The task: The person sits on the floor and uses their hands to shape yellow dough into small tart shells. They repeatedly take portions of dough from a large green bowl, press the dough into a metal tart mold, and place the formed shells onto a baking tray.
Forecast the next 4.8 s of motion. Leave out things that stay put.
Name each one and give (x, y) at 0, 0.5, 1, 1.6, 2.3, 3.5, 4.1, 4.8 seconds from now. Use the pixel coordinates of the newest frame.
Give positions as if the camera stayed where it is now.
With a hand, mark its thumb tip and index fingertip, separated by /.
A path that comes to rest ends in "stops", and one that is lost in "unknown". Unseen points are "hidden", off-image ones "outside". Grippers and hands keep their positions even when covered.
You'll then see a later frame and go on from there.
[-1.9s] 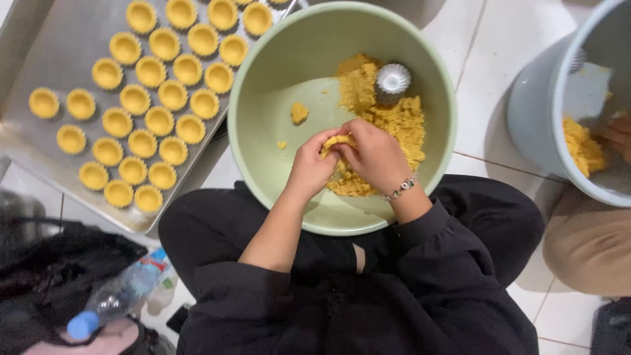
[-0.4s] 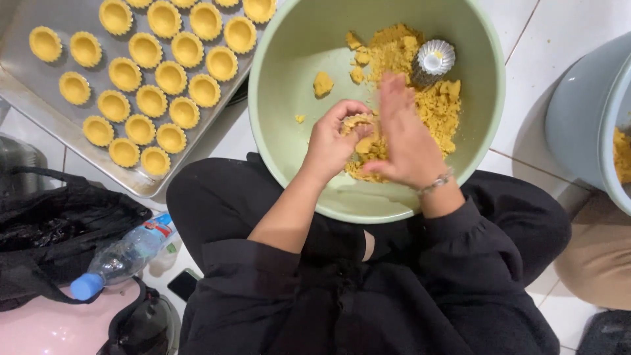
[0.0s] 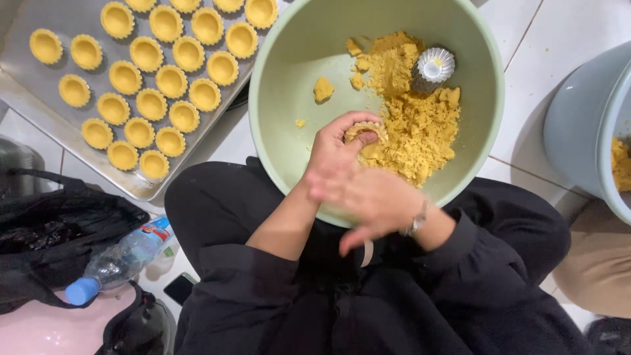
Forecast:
fluted tart mold lined with yellow dough: (365, 136) (371, 137) (368, 133) (365, 132) (361, 128) (344, 119) (368, 122) (374, 124)
left hand: (376, 136)/(379, 115) (389, 135)/(386, 115) (376, 137)/(377, 117) (379, 131)/(374, 111) (375, 124)/(367, 104) (351, 111)/(347, 97) (372, 122)/(357, 103) (366, 135)/(373, 92)
right hand: (343, 256)/(307, 192) (332, 247)/(320, 185) (343, 226)/(338, 166) (367, 175)/(402, 88) (358, 180)/(380, 102) (352, 182)/(387, 100) (373, 124)/(388, 102) (378, 121)/(383, 113)

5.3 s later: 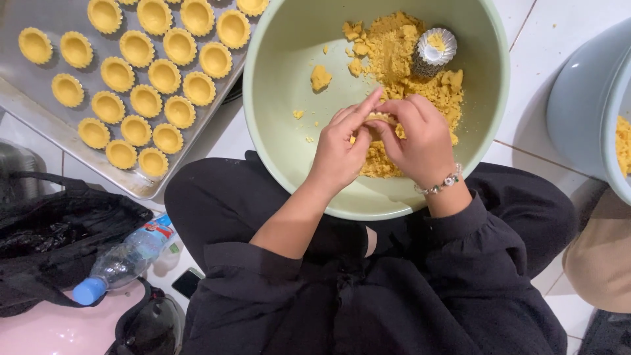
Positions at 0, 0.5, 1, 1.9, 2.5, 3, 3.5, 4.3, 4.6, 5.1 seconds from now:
fluted tart mold lined with yellow dough: (376, 120) (376, 122) (377, 122) (379, 124) (370, 137) (372, 142) (389, 142) (388, 151) (392, 152) (378, 157)
left hand: (364, 129)/(378, 89) (369, 131)/(378, 88) (365, 132)/(374, 90) (367, 137)/(382, 95) (362, 136)/(378, 108) (345, 105)/(392, 90) (377, 126)/(397, 104) (370, 127)/(397, 103) (381, 137)/(398, 96) (358, 128)/(404, 119)
right hand: (374, 118)/(381, 106) (370, 120)/(377, 109) (376, 120)/(382, 110) (375, 125)/(379, 115) (398, 113)/(382, 104) (403, 123)/(424, 76) (438, 122)/(409, 58) (411, 145)/(384, 89) (402, 170)/(385, 90) (392, 162)/(385, 84)

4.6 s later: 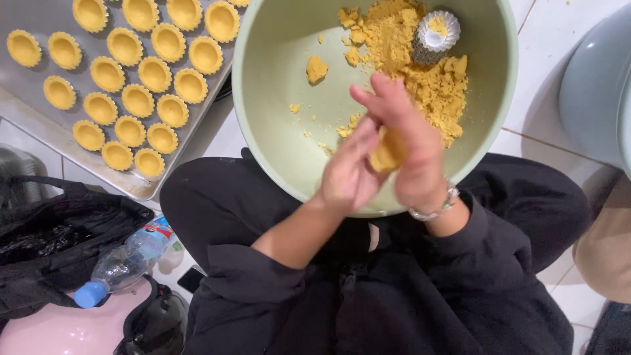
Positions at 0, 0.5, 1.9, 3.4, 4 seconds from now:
fluted tart mold lined with yellow dough: (387, 151) (373, 157) (360, 143) stops
left hand: (377, 134)/(395, 89) (353, 125)/(403, 113) (324, 102)/(379, 124) (328, 97)/(385, 129) (318, 97)/(380, 129)
right hand: (396, 173)/(378, 84) (385, 164)/(377, 78) (358, 126)/(360, 112) (355, 131)/(359, 122) (357, 136)/(423, 68)

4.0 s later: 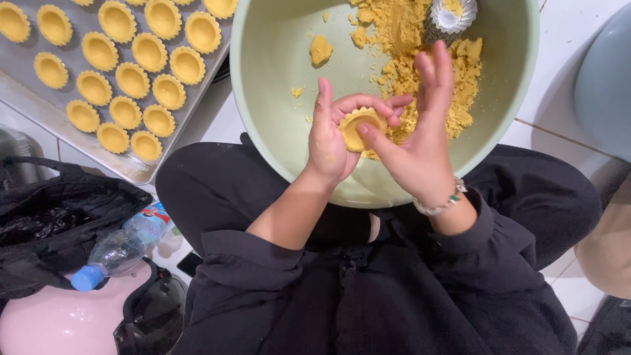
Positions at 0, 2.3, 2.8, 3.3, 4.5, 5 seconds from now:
fluted tart mold lined with yellow dough: (362, 129) hidden hidden hidden hidden outside
ball of yellow dough: hidden hidden hidden hidden (368, 171) (316, 73)
right hand: (361, 123)/(437, 48) (349, 95)/(337, 76) (324, 142)/(319, 125) (327, 137)/(333, 126) (362, 172)/(349, 172) (357, 106)/(349, 83)

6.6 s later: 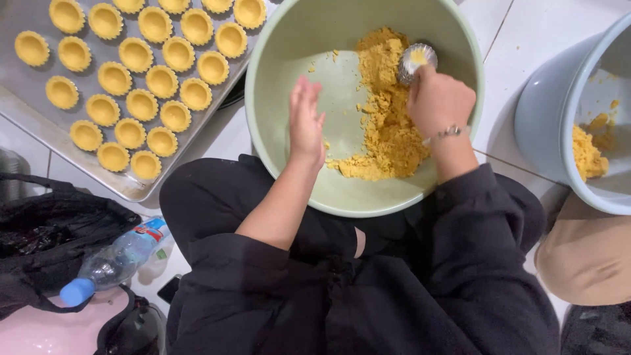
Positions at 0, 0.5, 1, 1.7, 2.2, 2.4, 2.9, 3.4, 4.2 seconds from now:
fluted metal tart mold: (419, 60) (352, 109) (355, 120) (353, 123) (357, 123) (362, 120) (357, 127) (364, 125) (366, 127)
ball of yellow dough: hidden (405, 109) (355, 117) (353, 118) (358, 118) (364, 114) (359, 122) (366, 118) (368, 121)
left hand: (308, 87)/(306, 82) (344, 114)/(350, 88) (360, 127)/(359, 99) (349, 125)/(356, 103) (357, 124)/(352, 110) (359, 123)/(359, 104) (349, 125)/(361, 106) (359, 125)/(355, 110) (364, 129)/(363, 110)
right hand: (415, 87)/(421, 83) (383, 123)/(406, 88) (363, 131)/(368, 91) (356, 126)/(357, 104) (370, 117)/(368, 104) (372, 113)/(372, 102) (360, 121)/(363, 110) (374, 113)/(374, 108) (374, 122)/(379, 113)

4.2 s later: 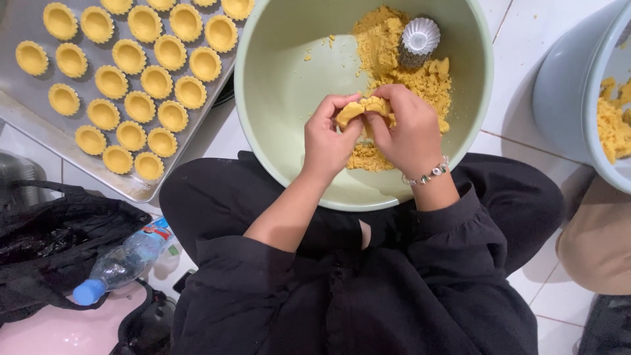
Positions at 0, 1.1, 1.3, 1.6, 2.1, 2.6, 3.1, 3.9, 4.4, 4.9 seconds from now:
fluted metal tart mold: (363, 114) (362, 123) (354, 119) (335, 114) (335, 112) (343, 109) stops
ball of yellow dough: (363, 108) (362, 119) (354, 115) (335, 110) (335, 111) (343, 107) stops
left hand: (359, 117)/(356, 96) (356, 127)/(364, 104) (347, 121)/(354, 99) (336, 111)/(338, 91) (338, 106)/(345, 95) (352, 108)/(350, 85) (356, 108)/(352, 90) (351, 111)/(355, 92) (356, 114)/(356, 96) (352, 107)/(347, 89)
right hand: (369, 108)/(373, 99) (365, 122)/(367, 105) (354, 128)/(360, 101) (322, 200)/(319, 132) (322, 189)/(314, 118) (331, 188)/(327, 122) (329, 185)/(331, 106) (335, 194)/(328, 136) (338, 200)/(327, 134) (325, 199)/(314, 151)

